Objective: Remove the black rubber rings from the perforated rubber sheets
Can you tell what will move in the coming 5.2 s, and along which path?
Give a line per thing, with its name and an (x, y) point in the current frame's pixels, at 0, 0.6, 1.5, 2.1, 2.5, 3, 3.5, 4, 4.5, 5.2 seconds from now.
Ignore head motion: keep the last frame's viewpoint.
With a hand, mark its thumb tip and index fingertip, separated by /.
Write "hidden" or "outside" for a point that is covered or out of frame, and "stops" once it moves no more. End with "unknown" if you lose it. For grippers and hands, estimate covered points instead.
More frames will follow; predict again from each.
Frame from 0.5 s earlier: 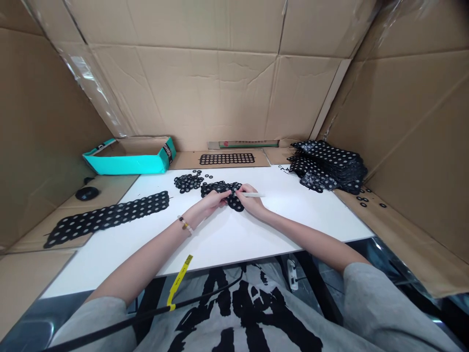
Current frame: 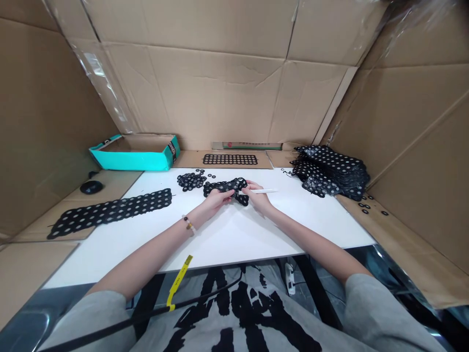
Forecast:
white pen-like tool: (262, 191) (256, 194) (260, 182) (264, 180) (272, 183) (263, 189) (258, 192) (260, 193) (267, 186) (261, 189)
right hand: (243, 188)/(245, 194) (240, 192)/(242, 197) (245, 187)/(244, 183) (251, 180)/(248, 184) (252, 177)/(249, 182) (243, 187)/(246, 188) (241, 190)/(245, 194) (242, 189)/(245, 194) (245, 187)/(249, 191) (243, 191)/(247, 194)

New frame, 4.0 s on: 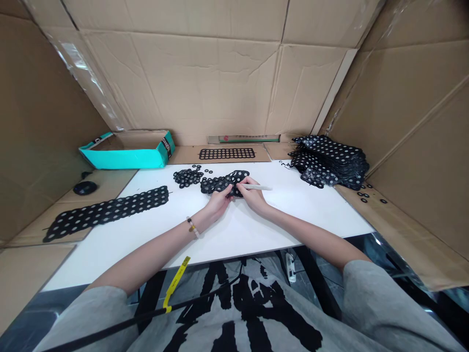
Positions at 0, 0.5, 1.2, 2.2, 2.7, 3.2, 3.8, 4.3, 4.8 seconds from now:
white pen-like tool: (256, 187) (264, 179) (258, 183) (267, 179) (263, 180) (256, 185) (260, 182) stops

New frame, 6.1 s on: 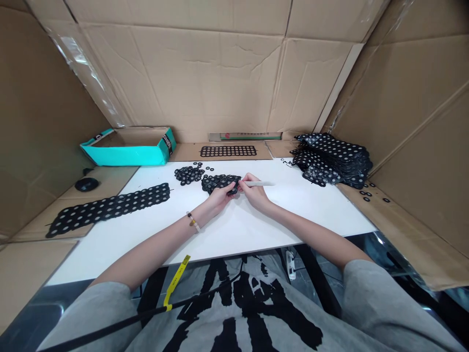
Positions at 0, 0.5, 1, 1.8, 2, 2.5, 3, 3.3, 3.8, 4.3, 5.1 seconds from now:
black perforated rubber sheet: (221, 182) (222, 180) (222, 182) (221, 181) (221, 181) (227, 181) (241, 187) (250, 193) (227, 193) (229, 199) (227, 201)
white pen-like tool: (258, 183) (261, 180) (265, 177) (257, 182) (262, 177) stops
left hand: (236, 183)/(236, 185) (235, 182)/(237, 183) (239, 186)/(238, 188) (238, 185)/(237, 190) (236, 183)/(235, 187) (242, 184)/(241, 191) (210, 161)/(219, 163) (233, 209)/(241, 189) (198, 196)/(207, 188) (236, 186)/(240, 180) (238, 189)/(240, 181)
right hand: (240, 181)/(244, 186) (241, 178)/(246, 182) (241, 180)/(247, 182) (239, 183)/(244, 186) (242, 178)/(245, 181) (255, 172)/(254, 175) (262, 173)/(255, 176) (266, 169)/(257, 174) (259, 176)/(256, 179) (254, 182)/(253, 181) (249, 187)/(246, 183)

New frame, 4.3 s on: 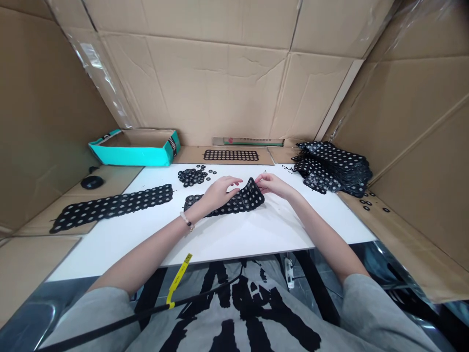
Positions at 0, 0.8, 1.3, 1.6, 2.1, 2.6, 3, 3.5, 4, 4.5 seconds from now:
black perforated rubber sheet: (232, 202) (229, 204) (229, 206) (228, 206) (227, 206) (226, 206) (226, 205) (221, 203) (226, 203) (227, 204)
left hand: (239, 189)/(243, 183) (241, 192)/(243, 185) (242, 190)/(242, 191) (241, 193)/(243, 191) (240, 195)/(243, 190) (241, 192)/(242, 190) (239, 191)/(241, 185) (192, 167)/(194, 168) (222, 177)/(223, 174) (240, 189)/(239, 190)
right hand: (256, 186)/(256, 185) (251, 191)/(248, 187) (248, 194)/(248, 195) (242, 195)/(245, 197) (242, 196)/(243, 197) (241, 197)/(246, 198) (244, 196)/(249, 196) (253, 188)/(255, 190) (250, 187)/(252, 190) (242, 195)/(244, 195)

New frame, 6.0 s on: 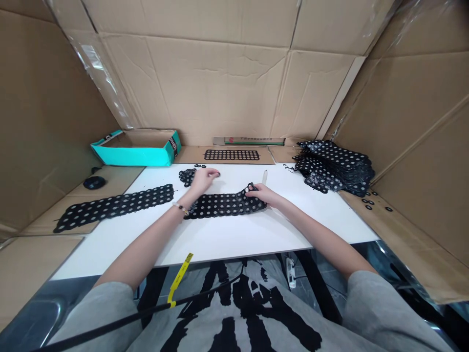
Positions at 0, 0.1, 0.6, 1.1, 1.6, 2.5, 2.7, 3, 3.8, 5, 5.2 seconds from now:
black perforated rubber sheet: (225, 204) (224, 205) (228, 207) (223, 207) (225, 206) (230, 210) (230, 210) (230, 209) (233, 211) (238, 213) (236, 206)
left hand: (218, 176)/(220, 178) (202, 170)/(203, 171) (241, 196)/(238, 193) (216, 175)/(216, 175) (229, 189)/(230, 187) (239, 196)/(241, 197) (237, 194)/(238, 196) (196, 169)/(196, 169) (238, 200)/(239, 200) (240, 199)/(240, 200) (229, 189)/(230, 190)
right hand: (245, 195)/(251, 194) (246, 195)/(252, 193) (245, 194)/(244, 193) (244, 196)/(248, 197) (247, 193)/(245, 194) (238, 195)/(243, 202) (238, 201)/(245, 203) (241, 198)/(243, 203) (245, 199)/(240, 202) stops

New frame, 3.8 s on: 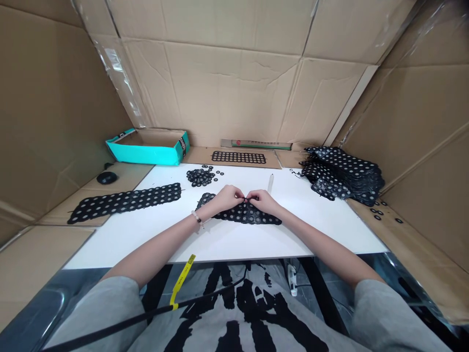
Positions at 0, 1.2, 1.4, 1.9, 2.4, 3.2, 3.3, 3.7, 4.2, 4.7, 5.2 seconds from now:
black perforated rubber sheet: (239, 212) (244, 214) (242, 208) (243, 210) (245, 212) (244, 210) (244, 210) (248, 213) stops
left hand: (245, 201)/(245, 202) (246, 201)/(247, 202) (236, 190)/(237, 191) (216, 175)/(214, 172) (241, 201)/(241, 200) (203, 169)/(201, 170) (204, 168)/(202, 169) (236, 199)/(238, 199) (247, 205)/(243, 199) (224, 179)/(225, 180) (244, 201)/(241, 195)

